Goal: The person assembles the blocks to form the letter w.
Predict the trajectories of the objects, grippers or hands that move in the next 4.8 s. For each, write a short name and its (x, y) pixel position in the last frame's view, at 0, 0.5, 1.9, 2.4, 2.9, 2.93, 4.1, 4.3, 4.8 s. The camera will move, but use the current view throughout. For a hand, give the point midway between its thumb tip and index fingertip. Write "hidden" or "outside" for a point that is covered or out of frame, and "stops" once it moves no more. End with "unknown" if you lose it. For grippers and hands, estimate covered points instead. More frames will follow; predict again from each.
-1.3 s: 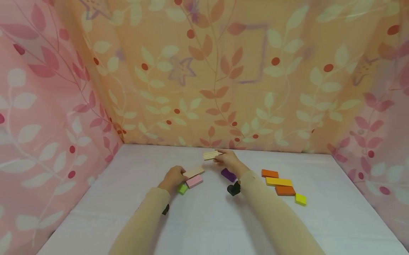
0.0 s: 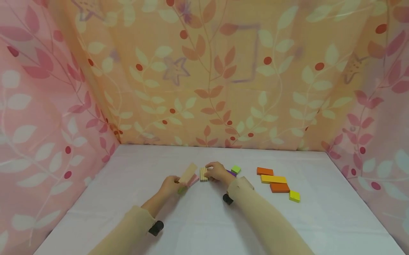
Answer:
long wooden block: (188, 174) (195, 194) (206, 193) stops
left hand: (182, 185) (186, 204) (205, 200) (205, 199) (206, 199) (206, 199) (203, 207) (204, 209) (195, 215)
right hand: (204, 172) (205, 171) (204, 171) (203, 172) (203, 172) (203, 172) (202, 170) (194, 173) (179, 185)

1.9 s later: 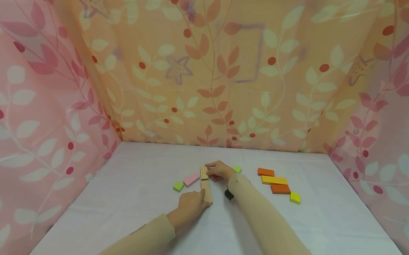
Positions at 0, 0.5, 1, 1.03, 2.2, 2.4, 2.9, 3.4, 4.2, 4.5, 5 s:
small green square block: (178, 186) (178, 186) (178, 186) (178, 186) (178, 186) (178, 186) (178, 186) (178, 187) (201, 175) (214, 184) (221, 203)
left hand: (206, 199) (206, 198) (206, 198) (206, 198) (203, 206) (204, 208) (195, 214) (190, 213) (201, 201) stops
right hand: (205, 171) (204, 171) (204, 171) (204, 171) (203, 169) (195, 172) (180, 184) (178, 187) (200, 178) (215, 187) (222, 207)

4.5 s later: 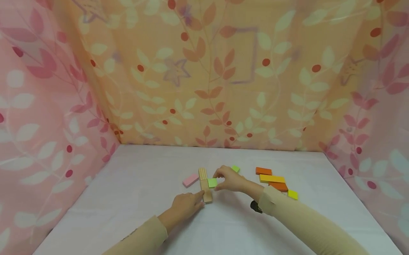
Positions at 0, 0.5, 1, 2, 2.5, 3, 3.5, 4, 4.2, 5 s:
small green square block: (213, 183) (220, 202) (217, 206) stops
pink block: (190, 180) (190, 180) (190, 180) (190, 180) (190, 180) (190, 180) (190, 180) (190, 180) (190, 180) (201, 170)
right hand: (213, 186) (221, 206) (218, 209) (216, 207) (216, 204) (208, 186) (193, 179) (191, 179) (191, 180) (203, 173)

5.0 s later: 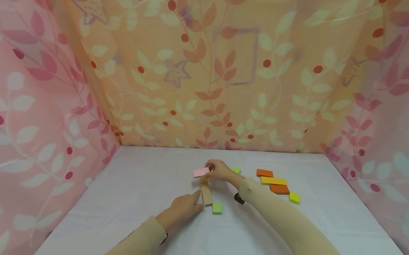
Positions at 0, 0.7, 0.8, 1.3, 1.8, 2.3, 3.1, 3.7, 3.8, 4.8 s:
pink block: (201, 172) (222, 180) (222, 180) (227, 192) (226, 195) stops
left hand: (201, 201) (205, 186) (205, 185) unknown
right hand: (203, 174) (222, 174) (223, 175) (226, 186) (226, 193) (227, 194) (229, 190) (236, 181) stops

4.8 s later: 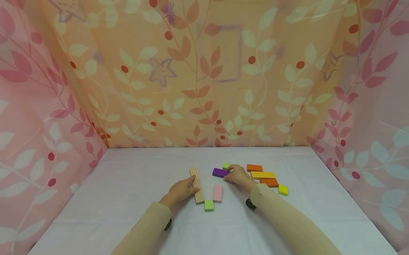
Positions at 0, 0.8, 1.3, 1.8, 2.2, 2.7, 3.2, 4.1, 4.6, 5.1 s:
right hand: (224, 176) (226, 168) (226, 167) (223, 170) (220, 174) (220, 175) (219, 176) (229, 168) stops

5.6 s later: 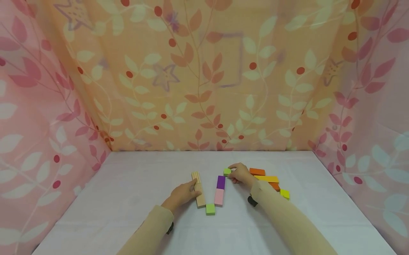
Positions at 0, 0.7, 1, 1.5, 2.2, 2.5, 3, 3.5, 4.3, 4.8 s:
short plain wooden block: (247, 176) (247, 176) (247, 176) (247, 176) (247, 176) (247, 176) (248, 177) (247, 177) (241, 183) (238, 185)
right hand: (228, 174) (229, 176) (230, 176) (238, 173) (246, 176) (245, 176) (245, 177) (245, 178) (239, 184) (236, 186)

